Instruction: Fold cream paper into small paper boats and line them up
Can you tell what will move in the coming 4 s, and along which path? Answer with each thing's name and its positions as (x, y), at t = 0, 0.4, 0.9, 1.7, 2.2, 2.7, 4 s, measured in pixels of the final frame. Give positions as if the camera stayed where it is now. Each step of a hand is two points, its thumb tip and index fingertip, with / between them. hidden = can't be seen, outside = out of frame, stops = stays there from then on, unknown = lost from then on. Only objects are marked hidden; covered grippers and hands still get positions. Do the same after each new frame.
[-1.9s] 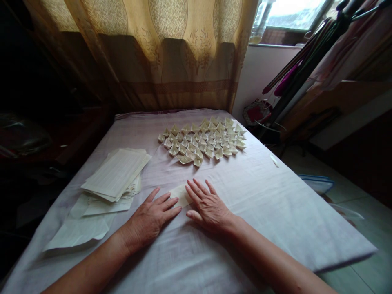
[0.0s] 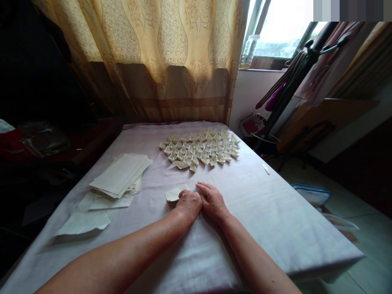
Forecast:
cream paper sheet: (181, 193) (181, 191) (179, 200) (170, 203) stops
left hand: (198, 201)/(195, 203) (192, 198)/(190, 200) (174, 206)/(176, 208) (161, 216)/(167, 214) (161, 209)/(162, 213) (162, 204)/(164, 197) (163, 208)/(169, 207)
right hand: (201, 194)/(194, 186) (202, 194)/(194, 185) (190, 205)/(182, 200) (181, 210)/(180, 213) (179, 208)/(180, 212) (178, 197)/(180, 204) (179, 194)/(179, 196)

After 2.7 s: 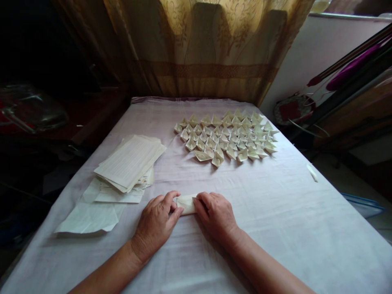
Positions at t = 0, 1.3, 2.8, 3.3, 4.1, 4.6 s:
left hand: (178, 206)/(180, 197) (180, 213)/(187, 210) (171, 220)/(179, 217) (175, 230)/(184, 212) (173, 241)/(182, 217) (180, 233)/(181, 219)
right hand: (197, 199)/(199, 207) (199, 196)/(198, 197) (192, 223)/(186, 219) (192, 223)/(187, 217) (200, 224)/(197, 221) (202, 224)/(194, 218)

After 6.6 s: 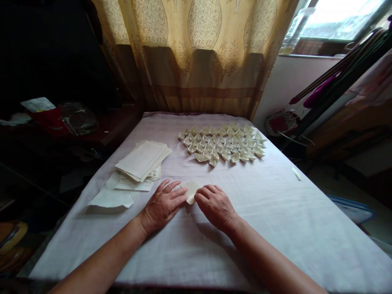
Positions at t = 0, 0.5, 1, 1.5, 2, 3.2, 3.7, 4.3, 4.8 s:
cream paper sheet: (191, 194) (194, 196) (193, 193) (190, 192) (189, 193) (192, 190) (190, 188) (196, 186) (187, 189)
left hand: (181, 202)/(188, 199) (184, 206)/(191, 203) (183, 205)/(188, 205) (180, 204)/(188, 203) (186, 213)/(190, 200) (183, 210)/(190, 203) (175, 196)/(181, 191) (175, 197)/(185, 190) (179, 202)/(187, 200)
right hand: (196, 198)/(197, 203) (199, 207)/(195, 205) (201, 202)/(198, 204) (192, 189)/(193, 191) (190, 189)/(190, 189) (203, 186)/(201, 184) (198, 190)/(195, 184) (200, 190)/(198, 196) (197, 198)/(191, 199)

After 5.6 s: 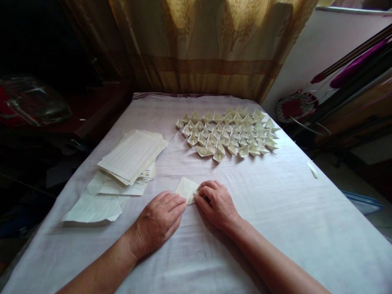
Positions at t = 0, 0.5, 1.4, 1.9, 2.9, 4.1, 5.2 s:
cream paper sheet: (187, 192) (187, 190) (186, 189) (188, 190) (189, 192) (195, 194) (192, 195)
left hand: (180, 213)/(190, 206) (180, 215)/(190, 206) (179, 216)/(191, 204) (183, 217)/(192, 204) (172, 197)/(179, 194) (191, 199)/(186, 201) (186, 199)/(188, 197)
right hand: (197, 194)/(199, 200) (195, 192)/(198, 198) (197, 193)/(198, 195) (199, 193)/(202, 195) (196, 210)/(191, 204) (198, 205)/(197, 210) (198, 204)/(194, 205)

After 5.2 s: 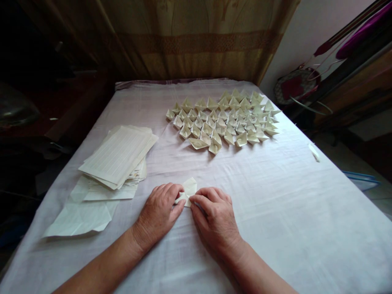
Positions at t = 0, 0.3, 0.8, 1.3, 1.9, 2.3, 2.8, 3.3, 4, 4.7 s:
left hand: (181, 198)/(183, 195) (184, 199)/(186, 199) (184, 199)/(186, 200) (185, 199)/(186, 199) (172, 198)/(171, 200) (185, 204)/(186, 201) (182, 202)/(184, 201) (181, 193)/(186, 194) (184, 212)/(194, 203) (182, 214)/(193, 205)
right hand: (195, 202)/(190, 203) (195, 201)/(190, 203) (196, 202)/(192, 202) (195, 202)/(194, 202) (192, 202)/(193, 201) (192, 201)/(193, 201) (203, 203)/(189, 194) (194, 200)/(189, 200) (200, 193)/(200, 194) (198, 190)/(201, 195)

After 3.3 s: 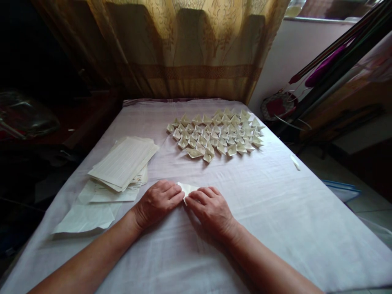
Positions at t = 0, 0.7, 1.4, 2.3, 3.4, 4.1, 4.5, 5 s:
left hand: (178, 196)/(183, 197) (180, 213)/(189, 205) (179, 215)/(189, 207) (183, 219)/(191, 207) (177, 215)/(186, 211) (175, 214)/(186, 207) (178, 224)/(188, 207) (189, 233)/(192, 208)
right hand: (189, 202)/(185, 202) (195, 197)/(195, 198) (194, 195)/(196, 199) (195, 195)/(192, 196) (190, 192)/(193, 194) stops

